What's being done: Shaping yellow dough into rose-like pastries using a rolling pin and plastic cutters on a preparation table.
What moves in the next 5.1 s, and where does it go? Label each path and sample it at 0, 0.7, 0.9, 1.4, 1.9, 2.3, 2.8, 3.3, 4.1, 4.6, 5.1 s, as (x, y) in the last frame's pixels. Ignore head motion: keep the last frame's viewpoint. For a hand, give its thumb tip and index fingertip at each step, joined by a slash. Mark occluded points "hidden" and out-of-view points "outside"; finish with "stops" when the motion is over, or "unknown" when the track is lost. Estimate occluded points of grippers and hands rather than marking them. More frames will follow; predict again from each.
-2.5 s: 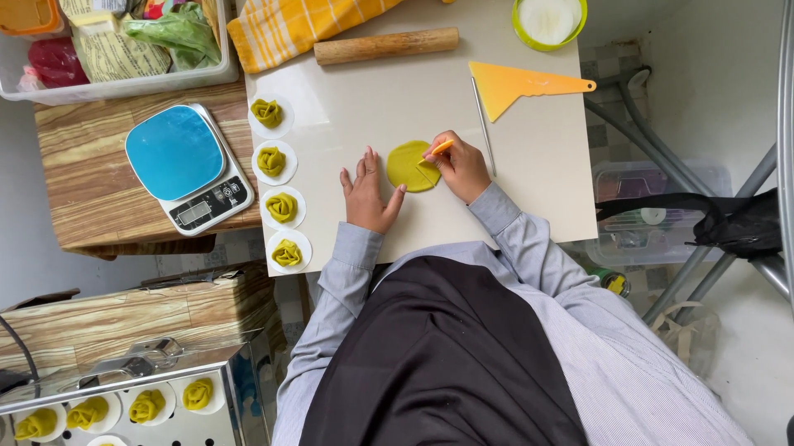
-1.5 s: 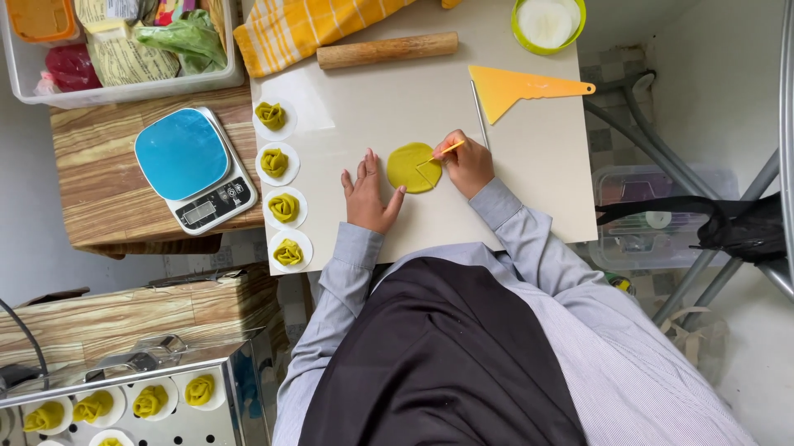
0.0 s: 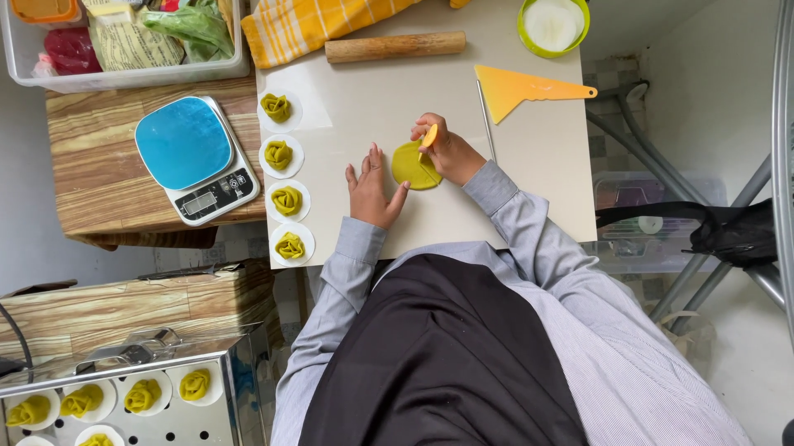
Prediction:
small orange-yellow plastic cutter: (428, 139) (424, 139) (426, 135) (430, 109) (415, 138) (413, 145) (411, 147) (404, 137) (436, 159) (431, 172) (426, 171)
right hand: (422, 144)/(420, 126) (415, 147)/(416, 136) (415, 144)/(416, 137) (422, 116)/(423, 108) (409, 146)/(397, 135) (406, 151)/(394, 141) (405, 154)/(393, 149) (399, 148)/(394, 147) (422, 174)/(424, 140) (417, 186)/(418, 158) (416, 182)/(414, 166)

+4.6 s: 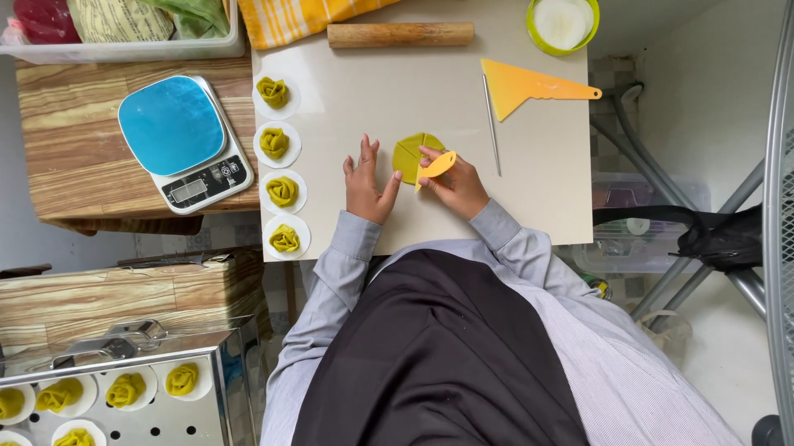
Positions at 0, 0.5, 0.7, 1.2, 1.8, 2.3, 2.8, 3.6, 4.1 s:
small orange-yellow plastic cutter: (434, 168) (428, 168) (428, 172) (417, 208) (434, 180) (426, 141) (414, 150) (370, 161) (482, 98)
left hand: (398, 173)/(366, 136) (400, 172)/(367, 135) (400, 172)/(367, 135) (397, 172)/(366, 135) (372, 167)/(369, 149) (358, 172)/(333, 148) (347, 169)/(331, 147) (341, 174)/(321, 154) (388, 172)/(379, 154)
right hand: (418, 182)/(421, 154) (417, 178)/(416, 162) (419, 181)/(416, 166) (406, 216)/(407, 203) (422, 186)/(422, 186) (418, 153)/(419, 146) (408, 157)/(410, 153) (370, 166)/(376, 164) (474, 115)/(510, 81)

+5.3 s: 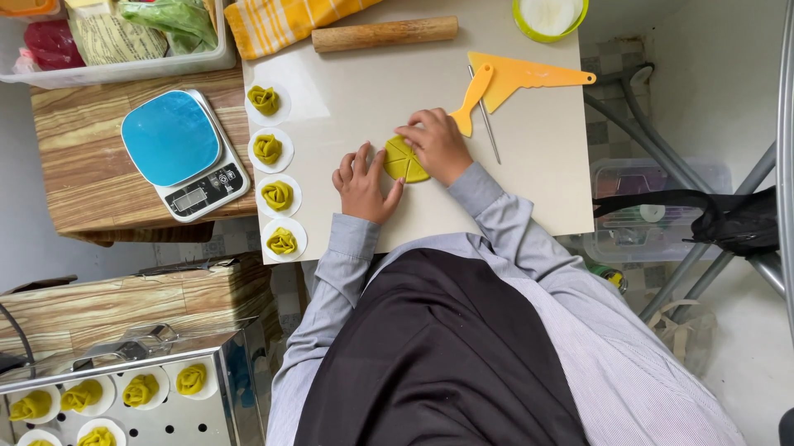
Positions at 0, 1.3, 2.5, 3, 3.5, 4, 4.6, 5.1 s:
left hand: (400, 179)/(384, 153) (393, 173)/(378, 150) (397, 156)/(393, 164) (402, 158)/(394, 162) (397, 159)/(393, 161) (394, 164)/(390, 162) (398, 168)/(396, 168) (403, 165)/(397, 167)
right hand: (405, 138)/(400, 133) (387, 150)/(390, 149) (398, 148)/(399, 145) (398, 148)/(407, 149) (398, 161)/(396, 149) (397, 153)/(405, 148) stops

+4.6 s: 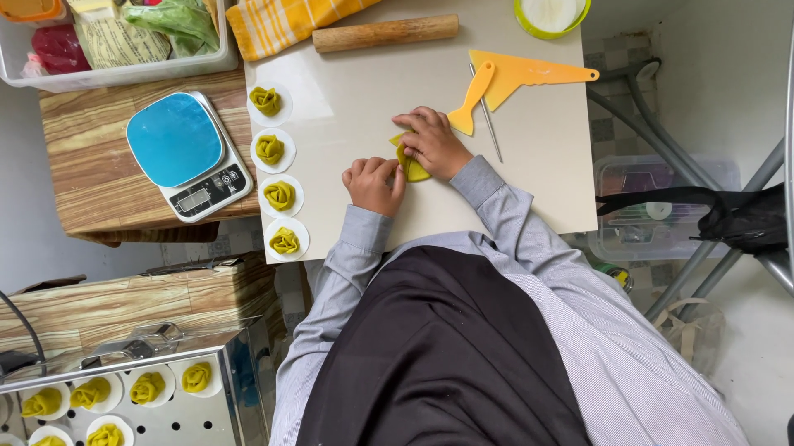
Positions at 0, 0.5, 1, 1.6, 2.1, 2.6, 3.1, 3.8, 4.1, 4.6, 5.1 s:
right hand: (400, 150)/(407, 148) (403, 150)/(405, 149) (405, 149)/(404, 150) (406, 149)/(404, 150) (408, 150)/(401, 142) (405, 149)/(406, 148) (407, 147)/(410, 146) (417, 145)/(412, 152) (421, 140)/(415, 150) (416, 144)/(413, 153) (430, 140)/(415, 142)

